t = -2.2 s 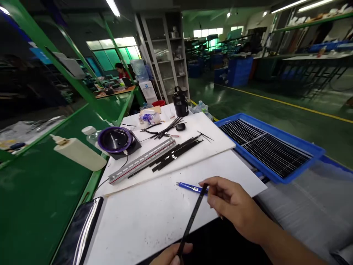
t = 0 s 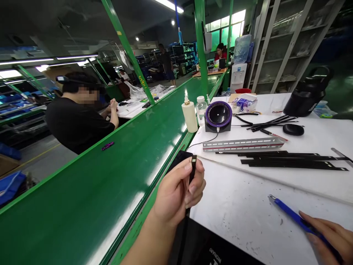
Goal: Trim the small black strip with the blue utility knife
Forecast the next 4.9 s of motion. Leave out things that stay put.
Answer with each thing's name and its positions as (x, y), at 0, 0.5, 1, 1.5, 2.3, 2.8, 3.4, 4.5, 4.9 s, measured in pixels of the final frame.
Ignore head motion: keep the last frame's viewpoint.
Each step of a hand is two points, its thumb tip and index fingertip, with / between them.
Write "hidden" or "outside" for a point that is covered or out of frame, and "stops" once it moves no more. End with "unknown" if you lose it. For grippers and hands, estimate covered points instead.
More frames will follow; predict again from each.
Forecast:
blue utility knife: hidden hidden outside (256, 243) (250, 243) (249, 243) (251, 243) outside (252, 243)
thin black plastic strip: (191, 177) (212, 203) (228, 225) (242, 243) (244, 241) (246, 242) stops

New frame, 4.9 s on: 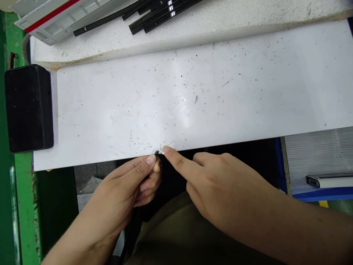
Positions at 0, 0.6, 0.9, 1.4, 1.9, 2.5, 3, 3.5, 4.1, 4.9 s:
blue utility knife: (162, 152) (163, 153) (162, 153) (180, 148) (162, 154) (163, 153) (162, 154) (164, 154) (166, 154) (193, 167)
thin black plastic strip: (157, 154) (157, 154) (157, 155) (154, 162) (157, 155) stops
left hand: (160, 157)/(152, 185) (159, 158)/(156, 179) (159, 158)/(156, 178) (157, 167)/(162, 179) (159, 157)/(158, 180) (161, 157)/(155, 182) (161, 158)/(154, 185) stops
right hand: (194, 176)/(166, 149) (194, 178)/(167, 150) (192, 179)/(165, 150) (209, 172)/(179, 143) (194, 174)/(165, 148) (196, 178)/(167, 151) (194, 182)/(166, 151) (193, 178)/(168, 150) (197, 177)/(170, 149) (197, 183)/(169, 152)

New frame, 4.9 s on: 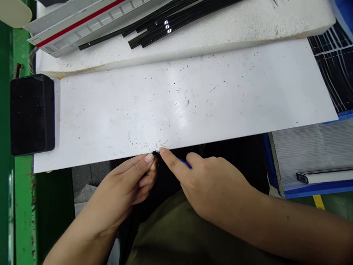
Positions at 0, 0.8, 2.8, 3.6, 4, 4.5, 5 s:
blue utility knife: (186, 163) (188, 164) hidden (235, 83) (231, 83) (231, 85) (230, 87)
thin black plastic strip: (154, 154) (155, 154) (142, 173) (142, 180) (136, 180) (131, 196) (136, 154)
left hand: (157, 155)/(149, 179) (156, 154)/(149, 179) (153, 156)/(152, 173) (150, 162)/(152, 185) (143, 161)/(161, 170) (139, 160)/(161, 162) (139, 155)/(143, 173)

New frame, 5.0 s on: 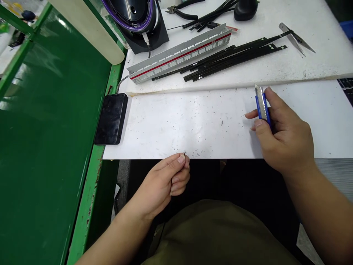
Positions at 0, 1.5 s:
blue utility knife: (264, 114) (253, 121)
thin black plastic strip: (184, 155) (189, 175)
left hand: (186, 156)/(187, 171) (195, 160)/(199, 177)
right hand: (257, 123)/(265, 89) (254, 125)/(243, 103)

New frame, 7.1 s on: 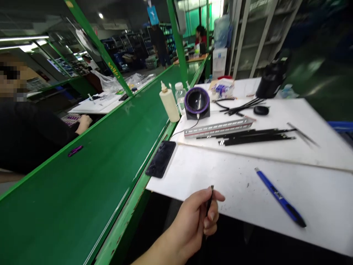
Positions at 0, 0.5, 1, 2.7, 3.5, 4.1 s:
blue utility knife: (279, 197) (277, 182) (275, 222) (290, 203) (285, 196) (285, 196)
thin black plastic strip: (208, 206) hidden hidden (221, 214) (233, 206) (282, 215)

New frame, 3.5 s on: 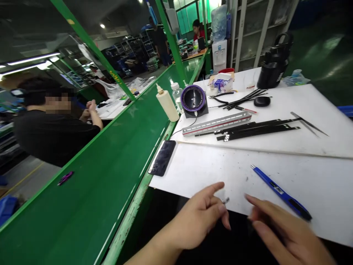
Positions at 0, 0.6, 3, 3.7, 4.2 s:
thin black plastic strip: (226, 202) (275, 209) (250, 166) (260, 174) (261, 177)
gray model train car shell with red stripe: (216, 124) (216, 124) (242, 161) (257, 170) (251, 172)
left hand: (228, 206)/(227, 186) (233, 222)/(240, 242) (188, 169)/(194, 164) (210, 169)/(213, 168) (204, 170)/(206, 167)
right hand: (260, 224)/(250, 205) (336, 196)/(333, 198) outside (310, 166)/(288, 152) (314, 174)/(293, 157)

